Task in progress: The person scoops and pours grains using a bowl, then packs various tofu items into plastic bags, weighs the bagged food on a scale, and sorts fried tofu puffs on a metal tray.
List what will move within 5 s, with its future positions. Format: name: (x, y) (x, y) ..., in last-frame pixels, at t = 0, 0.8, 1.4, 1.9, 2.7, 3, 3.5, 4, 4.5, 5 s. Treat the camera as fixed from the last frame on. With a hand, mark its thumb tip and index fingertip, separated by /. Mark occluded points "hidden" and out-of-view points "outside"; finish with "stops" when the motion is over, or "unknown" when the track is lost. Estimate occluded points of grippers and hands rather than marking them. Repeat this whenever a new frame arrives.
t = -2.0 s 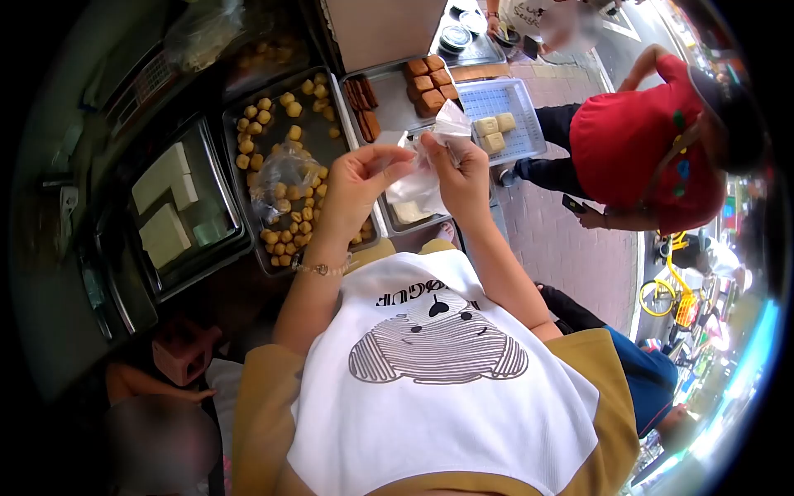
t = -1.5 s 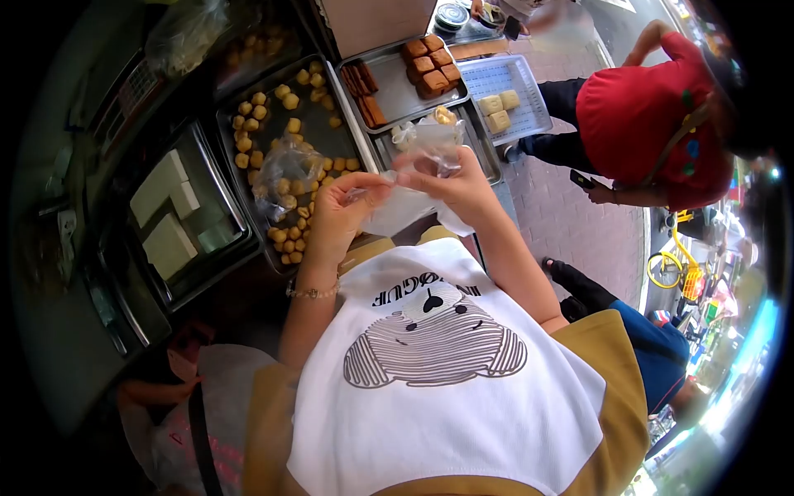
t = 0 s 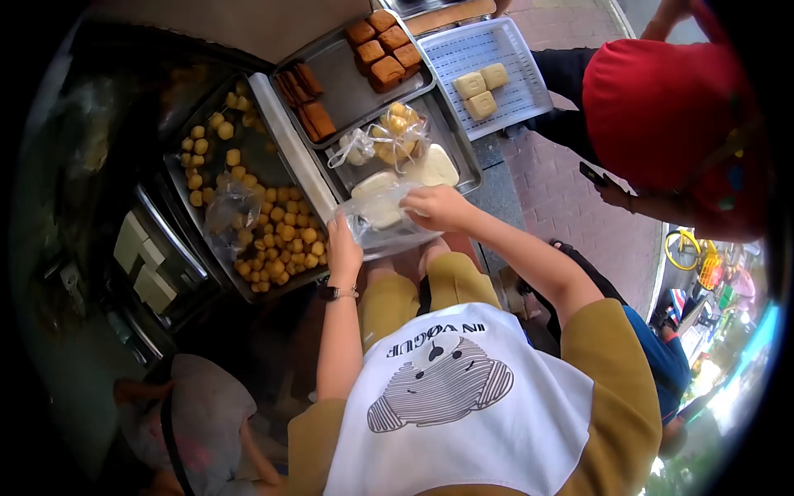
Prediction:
clear plastic carrier bag: (385, 217) (386, 198) (388, 202) (351, 225) (377, 164) (380, 159) (366, 158) (365, 175) (355, 186) (348, 177)
bag of fried tofu puffs: (398, 131) (394, 125) (360, 121) (356, 187) (382, 146) (388, 144) (378, 138) (375, 138) (374, 132) (344, 142)
small bag of brown tofu: hidden hidden (394, 148) (396, 208) (419, 161) (369, 161) hidden hidden hidden hidden
small bag of white tofu: (355, 146) (355, 146) (355, 146) (355, 146) (355, 146) (355, 146) (355, 146) (339, 153) (335, 155) (343, 175)
left hand: (348, 237)/(345, 207) (364, 199)/(354, 184) (367, 189)/(360, 174) (345, 185)/(341, 163) (357, 195)/(349, 168) (370, 202)/(350, 172) (350, 212)/(333, 180) (357, 228)/(344, 201) (344, 218)/(328, 194) (350, 223)/(330, 195)
right hand: (418, 212)/(406, 195) (413, 128)/(419, 128) (412, 121)/(399, 121) (389, 166)/(383, 171) (435, 157)/(426, 178) (411, 155)/(396, 159) (363, 175)/(372, 171) (344, 145)/(339, 144) (343, 154)/(349, 160) (356, 146)/(351, 161)

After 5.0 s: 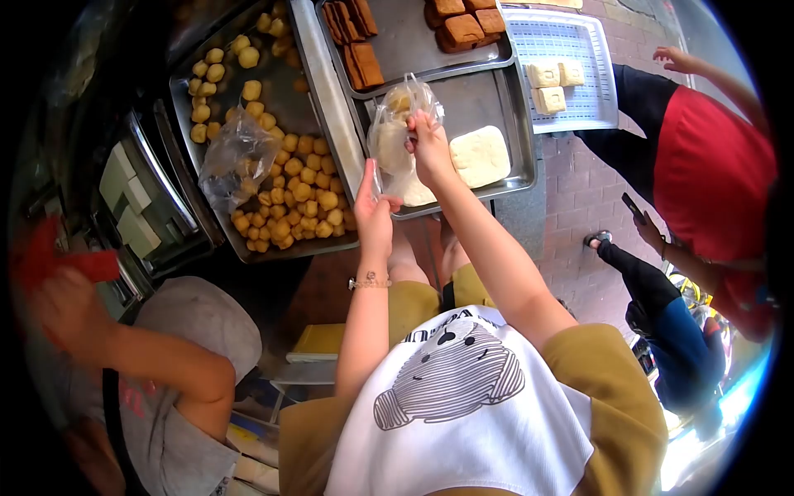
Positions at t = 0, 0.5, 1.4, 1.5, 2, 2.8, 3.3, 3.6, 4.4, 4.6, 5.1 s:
clear plastic carrier bag: (397, 143) (395, 136) (374, 172) (386, 155) (427, 197) (581, 242) (596, 200) (644, 193) hidden hidden hidden
bag of fried tofu puffs: (407, 99) (415, 110) (413, 127) (413, 129) (449, 207) (582, 280) (593, 234) hidden hidden hidden hidden
left hand: (389, 201)/(371, 161) (369, 198)/(344, 165) (353, 199)/(344, 180) (357, 209)/(351, 189) (439, 268)/(416, 189) (608, 202)/(612, 175) (639, 199)/(646, 158) (505, 234)/(510, 211) (345, 350)/(346, 354) (344, 354)/(345, 356) (324, 330)/(326, 327)
right hand: (420, 108)/(409, 124) (385, 163)/(381, 167) (308, 131)/(238, 117) (367, 120)/(329, 109) (477, 220)/(476, 199) (647, 234)/(637, 222) (653, 171)/(651, 155) (666, 241)/(678, 247) (375, 276)/(376, 268) (344, 307)/(346, 297) (241, 220)/(231, 210)

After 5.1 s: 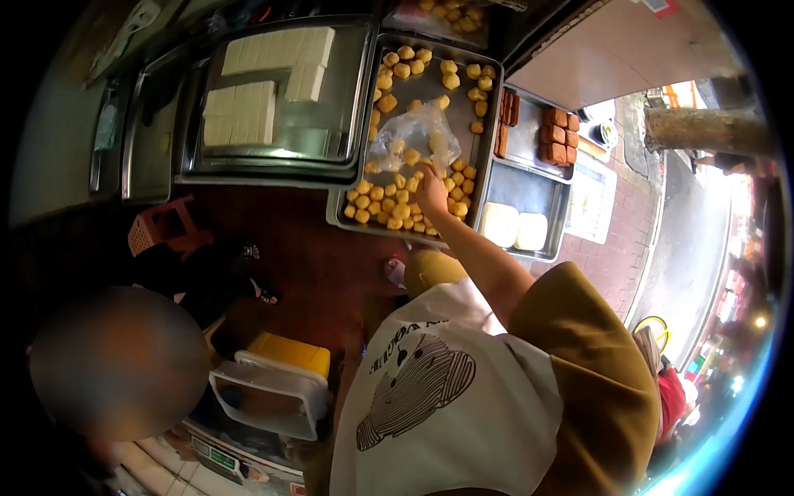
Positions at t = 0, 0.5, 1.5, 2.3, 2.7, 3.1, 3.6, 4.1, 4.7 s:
crumpled clear plastic bag: (416, 136) (466, 115) (476, 101) (506, 145) (459, 182) (456, 203) (413, 180) (413, 205) (430, 197)
pile of fried tofu puffs: (407, 192) (407, 192) (425, 136) (431, 171) (420, 182) (419, 185) (439, 164) (434, 166) (439, 158)
left hand: (359, 326)/(359, 324) (397, 160)/(392, 143) (414, 46)/(403, 39) (395, 119)/(392, 117) (388, 160)/(384, 150) (385, 170)/(368, 154) (379, 187)/(357, 180) (375, 186)/(362, 183) (412, 153)/(400, 141)
right hand: (423, 179)/(418, 167) (447, 111)/(473, 86) (458, 86)/(475, 75) (499, 147)/(504, 131) (447, 175)/(449, 171) (451, 207)/(448, 187) (419, 182)/(419, 165) (410, 203)/(397, 186) (423, 183)/(423, 179)

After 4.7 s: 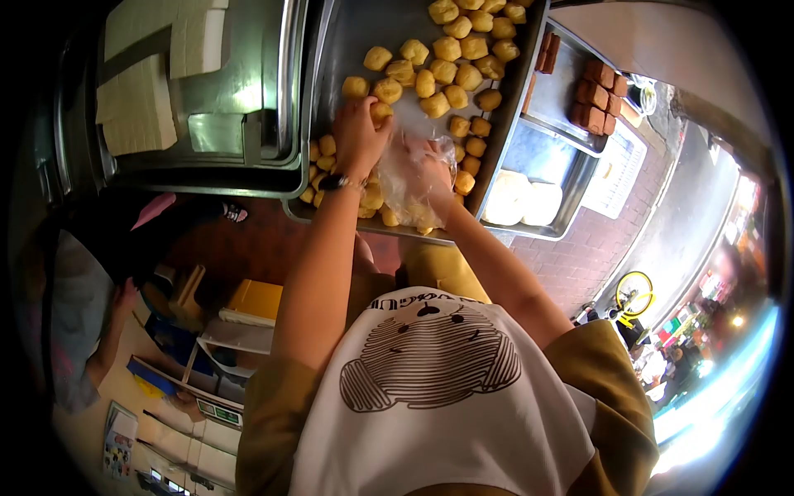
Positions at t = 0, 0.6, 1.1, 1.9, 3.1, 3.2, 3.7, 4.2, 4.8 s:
crumpled clear plastic bag: (417, 174) (511, 130) (507, 133) (502, 129) (482, 4) (477, 10) (502, 29) (476, 74) (492, 26)
pile of fried tofu puffs: (434, 105) (439, 112) (435, 105) (442, 108) (444, 111) (442, 111) (433, 115) (433, 147) (444, 118)
left hand: (392, 118)/(373, 98) (394, 86)/(358, 57) (394, 81)/(372, 57) (414, 83)/(413, 61) (421, 70)/(413, 52) (417, 71)/(408, 53) (391, 83)/(384, 74) (427, 92)/(414, 70) (411, 82)/(400, 70)
right hand: (408, 160)/(409, 152) (514, 106)/(539, 96) (497, 125)/(525, 99) (502, 116)/(509, 100) (471, 16)/outside (480, 31)/outside (480, 33)/(503, 9) (484, 76)/(483, 47) (475, 50)/(477, 27)

